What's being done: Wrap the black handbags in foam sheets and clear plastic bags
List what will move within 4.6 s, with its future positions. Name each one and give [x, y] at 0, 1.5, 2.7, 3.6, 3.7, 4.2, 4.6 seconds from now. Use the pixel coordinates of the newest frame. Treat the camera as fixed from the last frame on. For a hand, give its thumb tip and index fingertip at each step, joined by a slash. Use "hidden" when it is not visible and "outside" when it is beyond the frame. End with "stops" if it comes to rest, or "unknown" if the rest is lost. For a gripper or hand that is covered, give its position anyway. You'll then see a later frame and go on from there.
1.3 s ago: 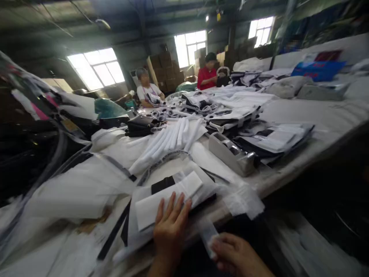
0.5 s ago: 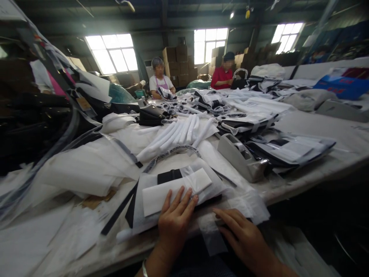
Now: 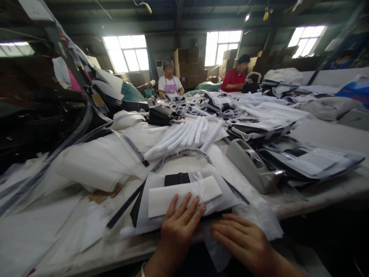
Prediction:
thin white foam strip: [217, 242] [209, 207] [204, 189] stops
left hand: [197, 216]/[205, 206] [201, 217]/[206, 215] [197, 203]/[197, 191] unknown
right hand: [226, 238]/[214, 236] [220, 210]/[210, 209] [210, 196]/[210, 200] [227, 179]/[224, 178] [256, 161]/[249, 159] [258, 153]/[258, 155] [287, 156]/[275, 162]

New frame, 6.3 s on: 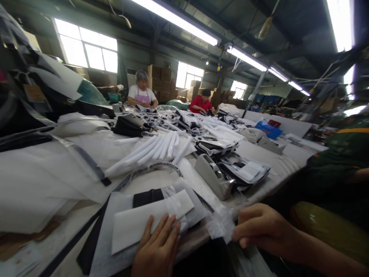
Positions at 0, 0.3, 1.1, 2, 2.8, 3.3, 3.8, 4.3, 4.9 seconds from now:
black handbag wrapped in white foam: [150, 221] [149, 220] [143, 223] [145, 221] [146, 217] [146, 217] [148, 216] [150, 213] [148, 218]
piece of clear tape: [229, 235] [204, 230] [181, 225] [183, 221] [181, 218] [179, 216] [176, 214] [177, 212] [175, 221]
left hand: [177, 237]/[181, 224] [178, 237]/[182, 225] [176, 236]/[180, 221] [170, 240]/[184, 220] [179, 240]/[182, 227] [179, 239]/[181, 227] [180, 239]/[181, 227] [180, 238]/[181, 226] [167, 246]/[183, 224]
right hand: [240, 239]/[233, 241] [229, 223]/[224, 242] [183, 230]/[185, 220] [180, 220]/[180, 213] [182, 216]/[181, 205] unknown

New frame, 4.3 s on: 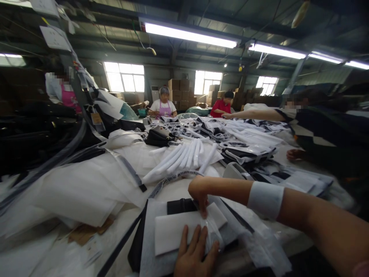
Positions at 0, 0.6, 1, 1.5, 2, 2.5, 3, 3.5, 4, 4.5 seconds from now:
black handbag wrapped in white foam: [183, 223] [182, 228] [185, 227] [184, 229] [189, 226] [185, 211] [186, 209] [184, 205] stops
thin white foam strip: [212, 227] hidden hidden hidden [210, 225] [200, 192] [199, 192] [198, 189] stops
thin white foam strip: hidden hidden hidden hidden hidden hidden [276, 246] [272, 249] [269, 253] [253, 236]
piece of clear tape: [210, 225] [208, 235] hidden hidden hidden hidden hidden hidden hidden hidden
left hand: [217, 256]/[217, 243] [203, 263]/[219, 241] [199, 271]/[218, 245] [161, 262]/[176, 244] [163, 259]/[176, 243] [167, 260]/[171, 232] [157, 251]/[169, 229] [157, 246]/[167, 223] [156, 247]/[165, 223] [156, 246]/[164, 224]
right hand: [206, 218]/[205, 204] [203, 218]/[190, 202] [206, 227]/[192, 214] [208, 228]/[192, 218] outside outside/[188, 262] [241, 264]/[229, 235] unknown

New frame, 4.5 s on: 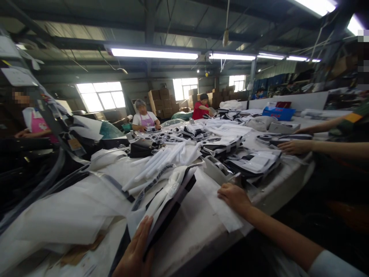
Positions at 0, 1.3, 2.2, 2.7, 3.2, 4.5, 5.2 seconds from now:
black handbag wrapped in white foam: [165, 202] [159, 202] [170, 222] hidden hidden [181, 219] [179, 222]
thin white foam strip: [176, 183] hidden hidden hidden hidden [196, 210] [196, 209]
thin white foam strip: [227, 212] [179, 216] hidden hidden [156, 184] [180, 268] [175, 257]
left hand: [145, 242]/[148, 220] [140, 241]/[136, 219] [163, 258]/[174, 243] unknown
right hand: [219, 196]/[218, 196] [177, 234]/[172, 215] [178, 198]/[176, 200] unknown

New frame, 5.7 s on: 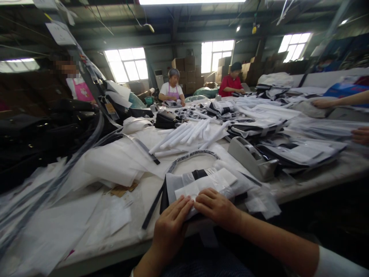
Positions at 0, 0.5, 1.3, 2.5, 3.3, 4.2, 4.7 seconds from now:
black handbag wrapped in white foam: [202, 188] [203, 188] [204, 187] [204, 187] [203, 188] [200, 187] [194, 186]
thin white foam strip: [203, 223] [206, 229] [208, 229] [205, 238] [208, 230] [205, 237] [196, 202]
left hand: [184, 217]/[192, 201] [188, 213]/[195, 204] [187, 216]/[197, 211] stops
right hand: [196, 208]/[193, 207] [200, 211]/[197, 211] [214, 223]/[205, 220] [212, 242]/[201, 237] [212, 224]/[202, 222] [212, 233]/[200, 232] [199, 197]/[192, 200]

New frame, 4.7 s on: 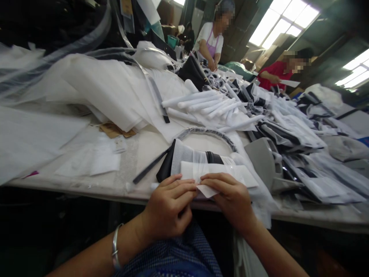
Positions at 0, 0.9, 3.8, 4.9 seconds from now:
thin white foam strip: [205, 189] [200, 176] [202, 177] [198, 179]
piece of clear tape: hidden hidden [309, 211] [201, 181]
left hand: [192, 201]/[200, 197] [197, 185]/[195, 191] [185, 191]/[201, 188] [193, 190]/[200, 188]
right hand: [212, 185]/[201, 185] [200, 173]/[204, 175] [316, 222]/[304, 215] [202, 179]/[204, 174]

